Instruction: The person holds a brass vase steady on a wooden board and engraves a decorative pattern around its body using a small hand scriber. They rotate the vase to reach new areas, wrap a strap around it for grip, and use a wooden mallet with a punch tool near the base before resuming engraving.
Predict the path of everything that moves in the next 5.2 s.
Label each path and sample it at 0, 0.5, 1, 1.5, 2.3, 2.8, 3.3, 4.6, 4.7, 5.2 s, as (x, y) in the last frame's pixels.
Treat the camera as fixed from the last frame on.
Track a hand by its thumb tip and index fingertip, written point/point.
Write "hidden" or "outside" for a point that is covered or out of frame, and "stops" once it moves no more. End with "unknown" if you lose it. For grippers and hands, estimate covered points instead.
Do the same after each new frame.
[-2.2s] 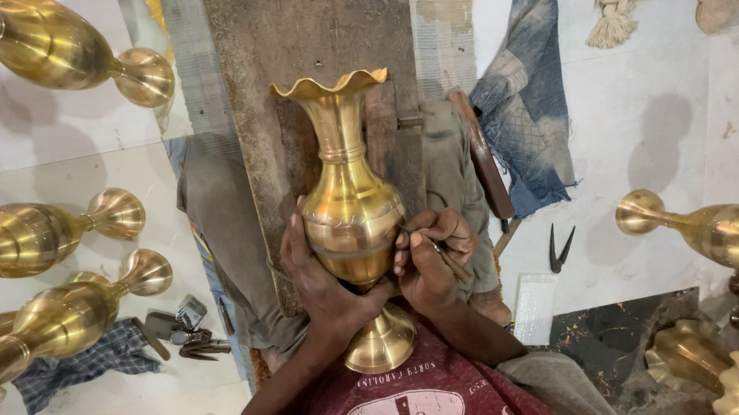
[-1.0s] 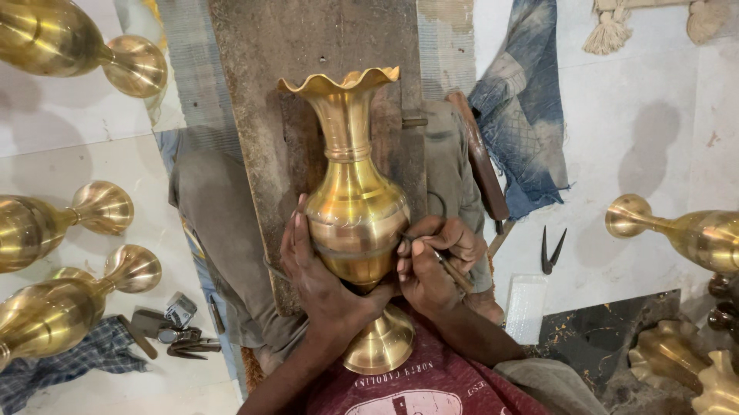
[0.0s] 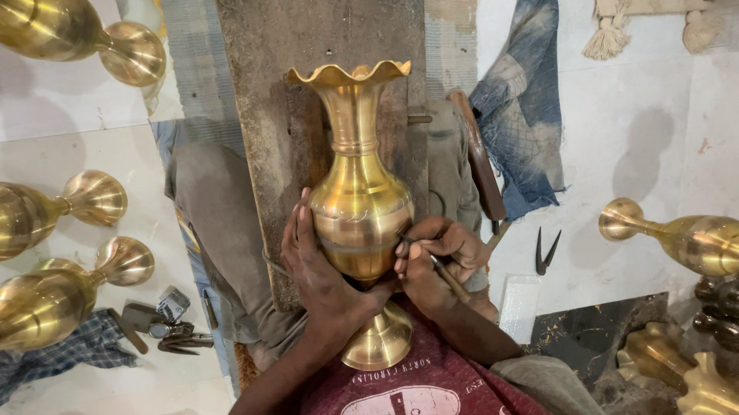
wooden-handled scriber: (439, 267) (437, 273) (442, 273) (435, 282) (427, 292) (418, 296) (460, 236) (453, 253) (453, 256) (449, 270)
right hand: (419, 244)/(430, 245) (406, 249)/(423, 252) (417, 246)/(433, 251) (401, 253)/(420, 264) (394, 265)/(420, 277) (385, 264)/(412, 275) (446, 235)/(455, 228) (416, 237)/(435, 241) (416, 237)/(434, 240) (411, 242)/(432, 250)

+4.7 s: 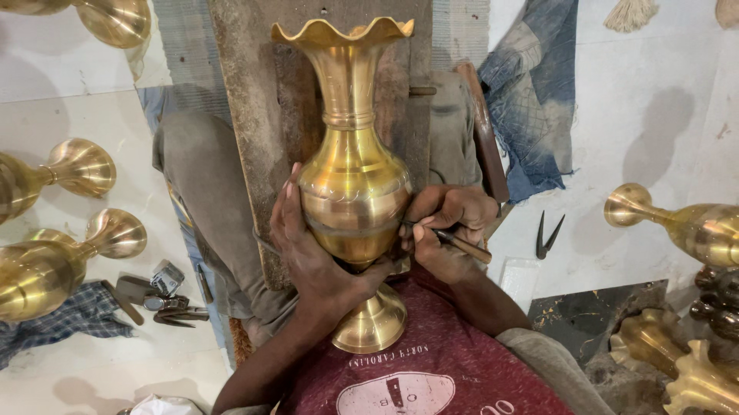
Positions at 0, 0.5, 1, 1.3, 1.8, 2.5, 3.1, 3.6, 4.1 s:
wooden-handled scriber: (451, 239) (446, 253) (439, 267) (426, 278) (426, 283) (428, 295) (391, 303) (448, 244) (442, 258)
right hand: (413, 218)/(432, 222) (408, 223)/(429, 232) (406, 239)/(422, 243) (407, 252)/(421, 255) (396, 257)/(414, 259) (411, 270)/(404, 268) (367, 266)/(393, 274) (422, 225)/(435, 229) (414, 224)/(434, 233)

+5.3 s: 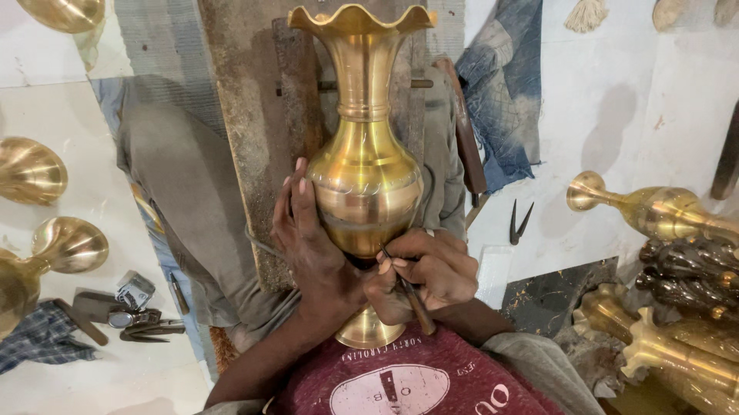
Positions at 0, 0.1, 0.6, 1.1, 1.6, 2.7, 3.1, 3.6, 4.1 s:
wooden-handled scriber: (410, 292) (406, 293) (465, 199) (427, 189) (382, 161) (389, 164) (385, 154) (396, 175) (387, 179)
left hand: (397, 248)/(300, 182) (397, 252)/(300, 181) (394, 242)/(325, 183) (390, 244)/(295, 167) (392, 251)/(306, 166) (392, 253)/(312, 170) stops
right hand: (374, 259)/(399, 270) (377, 262)/(400, 267) (462, 199)/(467, 189) (389, 193)/(395, 184) (355, 193)/(376, 174) (363, 197)/(385, 175) (351, 190)/(380, 167) (366, 211)/(377, 202) (358, 204)/(375, 180)

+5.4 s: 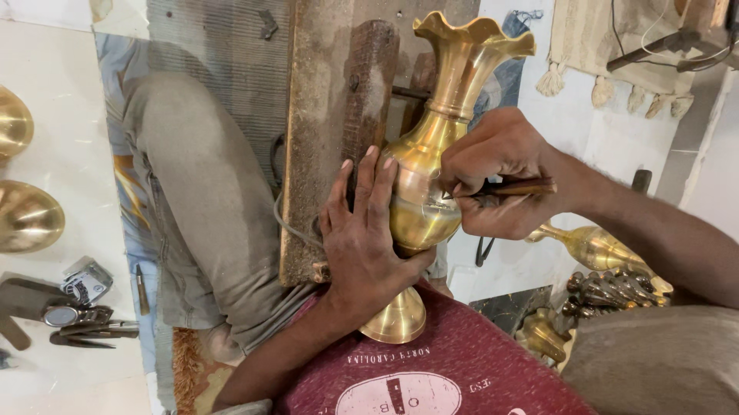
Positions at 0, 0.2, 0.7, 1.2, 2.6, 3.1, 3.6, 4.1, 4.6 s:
wooden-handled scriber: (506, 188) (512, 195) (512, 208) (513, 223) (500, 252) (493, 262) (475, 268) (496, 223) (487, 228)
right hand: (462, 197)/(495, 184) (467, 200)/(497, 192) (468, 205)/(495, 202) (472, 213)/(499, 216) (461, 235)/(495, 244) (460, 240)/(484, 249) (447, 251)/(465, 255) (467, 211)/(478, 209) (449, 202)/(465, 210)

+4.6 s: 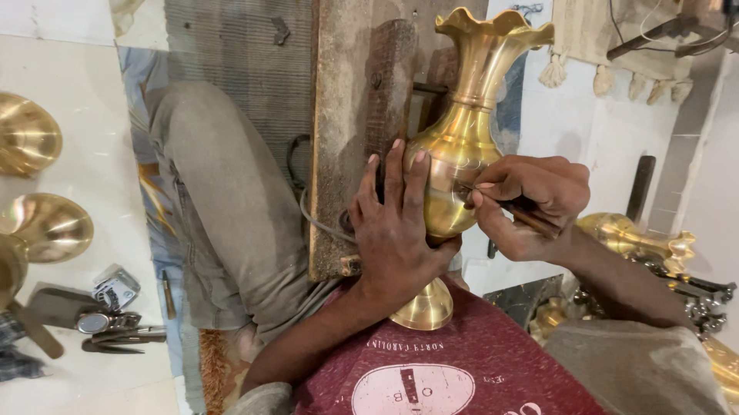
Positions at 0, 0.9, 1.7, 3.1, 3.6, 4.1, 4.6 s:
wooden-handled scriber: (516, 211) (519, 220) (524, 231) hidden (524, 174) (523, 160) (532, 166)
right hand: (477, 188)/(493, 195) (479, 202)/(495, 208) (484, 212)/(500, 217) (493, 218)/(527, 220) (490, 184)/(497, 179) (480, 176)/(503, 165) (492, 176)/(510, 173)

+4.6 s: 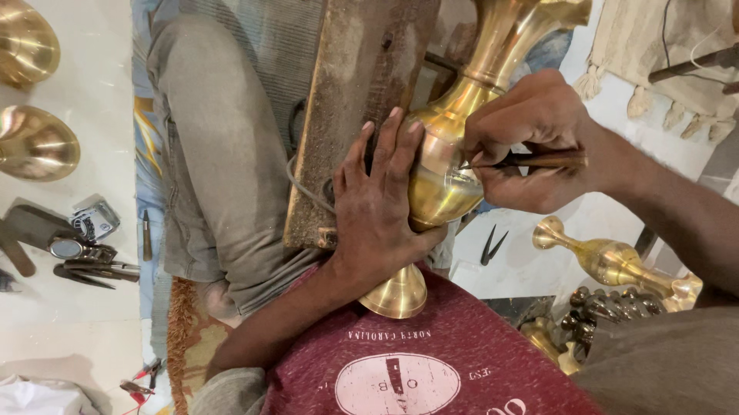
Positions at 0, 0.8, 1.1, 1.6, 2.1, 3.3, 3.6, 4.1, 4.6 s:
wooden-handled scriber: (529, 160) (532, 192) (530, 204) (527, 223) (518, 232) (501, 247) (501, 243) (525, 194) (522, 187)
right hand: (485, 165)/(504, 164) (491, 179)/(519, 182) (486, 192)/(514, 196) (486, 196)/(510, 206) (479, 208)/(510, 218) (470, 225)/(487, 234) (471, 221)/(482, 228) (485, 189)/(490, 176) (477, 178)/(496, 181)

